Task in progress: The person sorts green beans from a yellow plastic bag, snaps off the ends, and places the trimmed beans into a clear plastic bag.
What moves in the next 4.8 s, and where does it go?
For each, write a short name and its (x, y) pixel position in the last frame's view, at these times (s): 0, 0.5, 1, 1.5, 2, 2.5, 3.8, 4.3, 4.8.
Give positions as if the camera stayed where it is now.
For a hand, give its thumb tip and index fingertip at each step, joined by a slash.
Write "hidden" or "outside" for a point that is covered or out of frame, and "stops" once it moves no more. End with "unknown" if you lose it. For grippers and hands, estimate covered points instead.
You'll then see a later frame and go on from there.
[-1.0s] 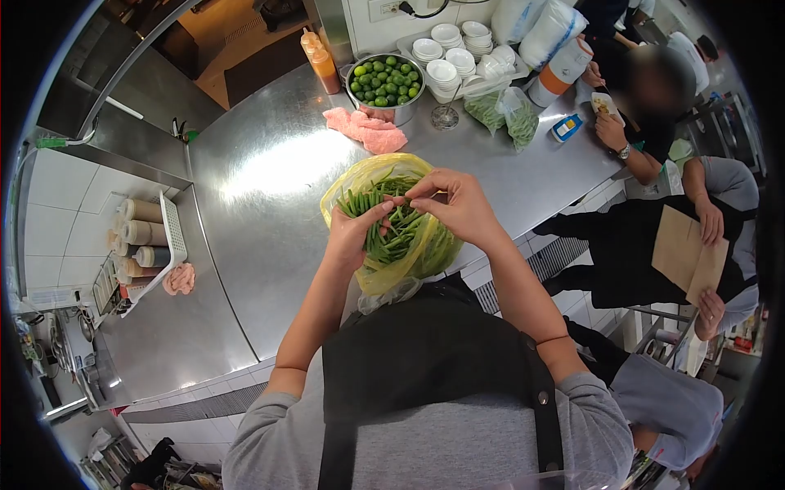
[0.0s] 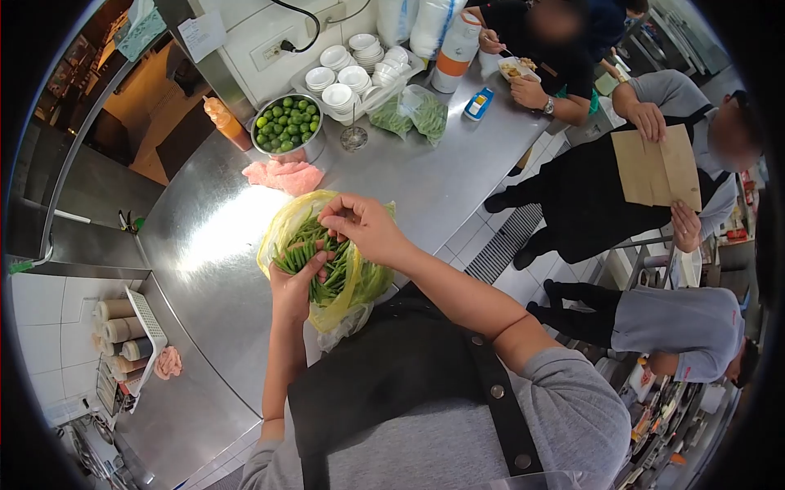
bunch of green beans: (298, 258) (275, 263) (258, 261) (271, 271) (301, 257) (254, 257) (264, 267) (276, 258) (292, 262)
single green bean: (329, 233) (299, 255) hidden hidden hidden hidden hidden hidden hidden
single green bean: hidden hidden hidden (323, 253) (324, 243) (286, 253) hidden hidden hidden
single green bean: hidden hidden hidden hidden hidden hidden (318, 232) (302, 240) (308, 247)
left hand: (322, 253)/(319, 242) (269, 245)/(275, 231) (251, 238)/(254, 233) (258, 246)/(265, 249) (326, 255)/(322, 246) (249, 238)/(250, 231) (272, 249)/(273, 247) (298, 245)/(295, 242) (313, 255)/(308, 250)
right hand: (327, 228)/(325, 225) (319, 263)/(311, 252) (325, 230)/(334, 246) (332, 247)/(326, 240) (332, 241)/(332, 237) (324, 244)/(340, 263) (325, 235)/(320, 234) (306, 246)/(307, 235) (312, 235)/(313, 243)

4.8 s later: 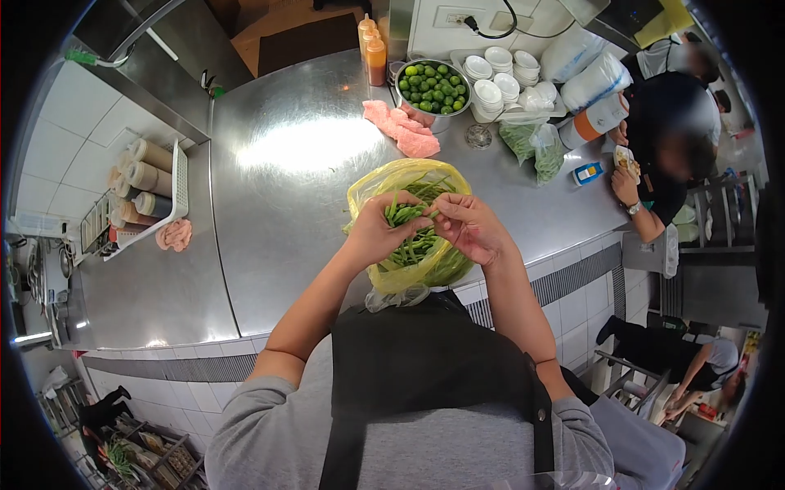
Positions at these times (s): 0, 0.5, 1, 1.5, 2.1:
bunch of green beans: (400, 214) (358, 188) (340, 182) (353, 190) (403, 189)
single green bean: (428, 211) (396, 208) (389, 195) hidden hidden
left hand: (425, 220)/(422, 212) (391, 185)/(388, 177) (364, 168)/(362, 165) (365, 171)/(370, 169) (416, 191)/(413, 179)
right hand: (442, 202)/(438, 210) (432, 215)/(425, 210) (406, 216)/(406, 223) (420, 221)/(416, 216) (447, 185)/(440, 176)

